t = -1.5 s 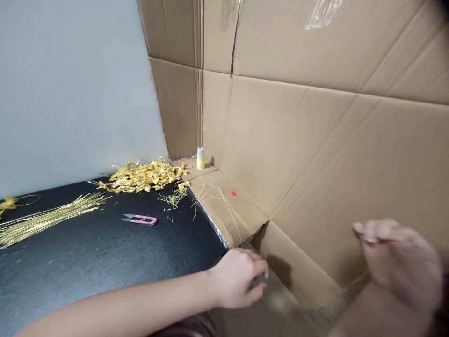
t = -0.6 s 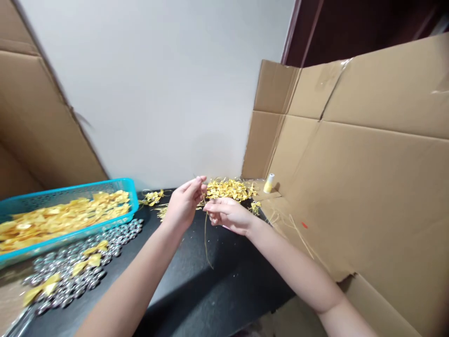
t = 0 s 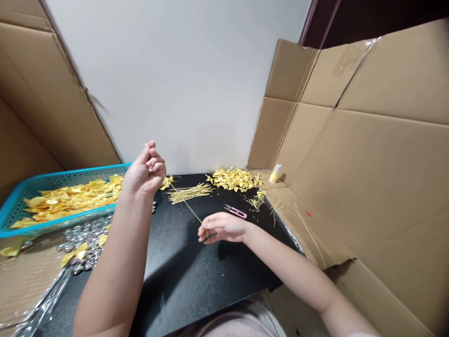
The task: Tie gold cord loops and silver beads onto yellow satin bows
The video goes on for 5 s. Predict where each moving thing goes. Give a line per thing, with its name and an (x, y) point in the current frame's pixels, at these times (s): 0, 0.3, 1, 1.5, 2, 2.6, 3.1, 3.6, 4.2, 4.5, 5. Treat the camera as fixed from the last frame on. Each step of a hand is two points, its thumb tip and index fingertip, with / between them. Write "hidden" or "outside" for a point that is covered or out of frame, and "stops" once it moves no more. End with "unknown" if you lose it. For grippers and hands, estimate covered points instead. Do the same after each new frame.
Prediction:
thin gold cord: (185, 201) (186, 209) (212, 215) (276, 239) hidden hidden hidden (226, 217) (187, 194) (187, 178) (166, 176)
left hand: (146, 146)/(150, 143) (137, 143)/(142, 143) (227, 172)/(227, 175) (302, 210)/(299, 202) (291, 202)/(293, 201) (271, 177)/(264, 180) unknown
right hand: (203, 227)/(203, 231) (208, 235)/(207, 239) (237, 206)/(240, 190) (298, 212)/(290, 216) (398, 217)/(401, 230) (296, 197)/(294, 200) (294, 198)/(295, 203) (274, 175)/(276, 168) (185, 193)/(194, 199) (200, 188)/(206, 194) (195, 187)/(201, 194)

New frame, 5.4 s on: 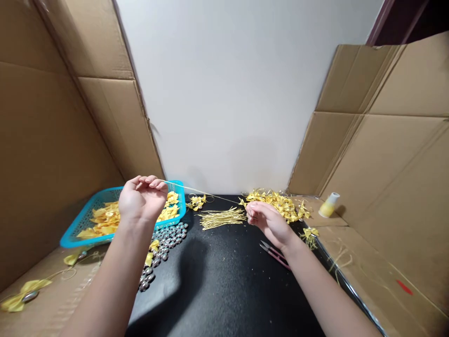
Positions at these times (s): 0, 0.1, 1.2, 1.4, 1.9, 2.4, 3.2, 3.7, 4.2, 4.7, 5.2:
thin gold cord: (206, 194) (206, 194) (222, 205) (228, 210) (247, 236) (238, 228) (221, 206) (202, 208) (206, 204) (200, 198) (199, 204)
left hand: (146, 178)/(137, 185) (148, 177)/(137, 185) (180, 180)/(175, 187) (197, 186)/(194, 196) (241, 213)/(236, 226) (238, 207)/(236, 219) (214, 185)/(212, 193) (185, 176)/(183, 179) (179, 173)/(174, 177) (179, 175)/(174, 177) (188, 179)/(186, 184)
right hand: (250, 207)/(255, 216) (252, 205)/(257, 214) (291, 195)/(293, 209) (281, 197)/(282, 212) (248, 207)/(251, 219) (243, 205)/(243, 213) (213, 226)/(212, 237) (217, 234)/(213, 247) (227, 222)/(228, 239) (221, 229)/(228, 242) (225, 223)/(223, 213)

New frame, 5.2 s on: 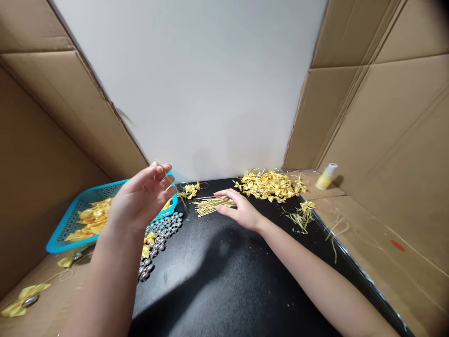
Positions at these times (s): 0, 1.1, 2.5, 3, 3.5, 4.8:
thin gold cord: (180, 195) (216, 189) (208, 194) (199, 183) (192, 182) (208, 192)
left hand: (162, 169)/(159, 175) (196, 192)/(186, 206) (183, 184)/(172, 199) (146, 172)/(141, 172) (136, 172)/(129, 165) (204, 183)/(204, 178)
right hand: (215, 209)/(213, 199) (260, 178)/(268, 186) (221, 200)/(225, 207) (233, 192)/(236, 199) (240, 191)/(244, 198) (253, 177)/(255, 186)

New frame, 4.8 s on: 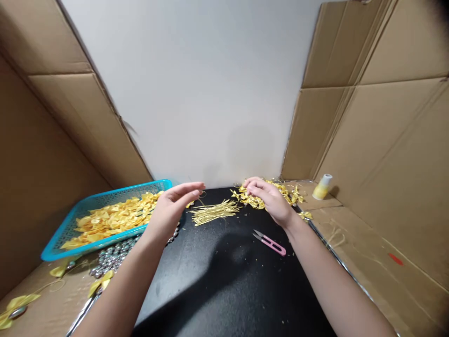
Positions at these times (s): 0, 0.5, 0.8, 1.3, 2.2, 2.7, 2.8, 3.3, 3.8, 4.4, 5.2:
thin gold cord: (205, 201) (229, 238) (227, 234) (203, 209) (187, 214) (185, 216) (178, 213) (195, 203) (221, 232) (206, 202) (200, 196)
left hand: (201, 192)/(202, 188) (232, 217)/(230, 219) (223, 206)/(219, 211) (206, 193)/(202, 196) (164, 175)/(164, 176) (160, 173)/(161, 175) (162, 174)/(164, 176) (165, 184)/(194, 183) (210, 203)/(214, 198) (190, 187)/(189, 181) (165, 174)/(150, 174)
right hand: (248, 187)/(250, 196) (226, 203)/(230, 213) (226, 202)/(227, 198) (201, 235)/(202, 239) (203, 238)/(217, 249) (203, 241)/(217, 253) (203, 241)/(207, 248) (234, 195)/(231, 186) (216, 214)/(217, 224) (223, 213)/(221, 207) (230, 213)/(234, 223)

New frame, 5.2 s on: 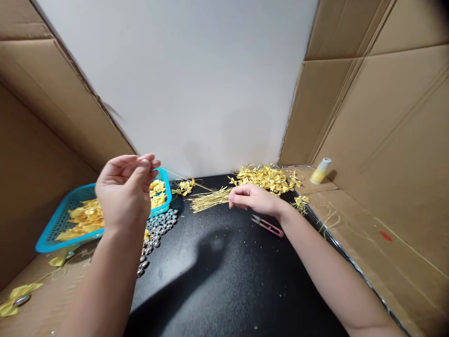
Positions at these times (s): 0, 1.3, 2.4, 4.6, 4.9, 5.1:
thin gold cord: (194, 183) (201, 183) (264, 209) hidden hidden hidden
left hand: (154, 161)/(136, 160) (147, 157)/(119, 160) (99, 158)/(68, 161) unknown
right hand: (227, 199)/(232, 209) (244, 200)/(250, 209) (259, 169)/(260, 178) (315, 171)/(314, 161) (335, 142)/(332, 139) (333, 160)/(337, 153)

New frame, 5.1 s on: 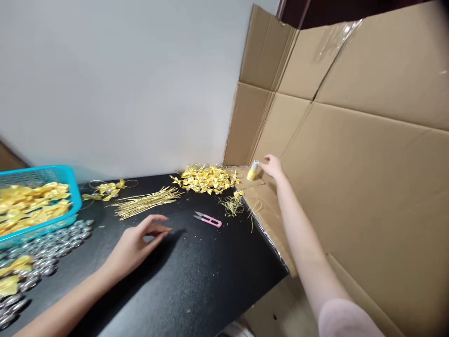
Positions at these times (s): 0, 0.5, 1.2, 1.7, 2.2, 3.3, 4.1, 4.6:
yellow thread spool: (253, 170) (254, 171) (206, 208) (181, 233) stops
small red needle threader: (288, 211) (288, 211) (288, 211) (288, 211) (287, 210) (153, 186) stops
left hand: (173, 231)/(169, 222) (167, 234)/(163, 220) (161, 233)/(153, 232) unknown
right hand: (260, 163)/(263, 157) (255, 168)/(263, 160) (204, 200)/(207, 192) (198, 227)/(206, 205) (283, 209)/(284, 212) (139, 182)/(137, 189) (142, 182)/(138, 186) (143, 182)/(141, 185)

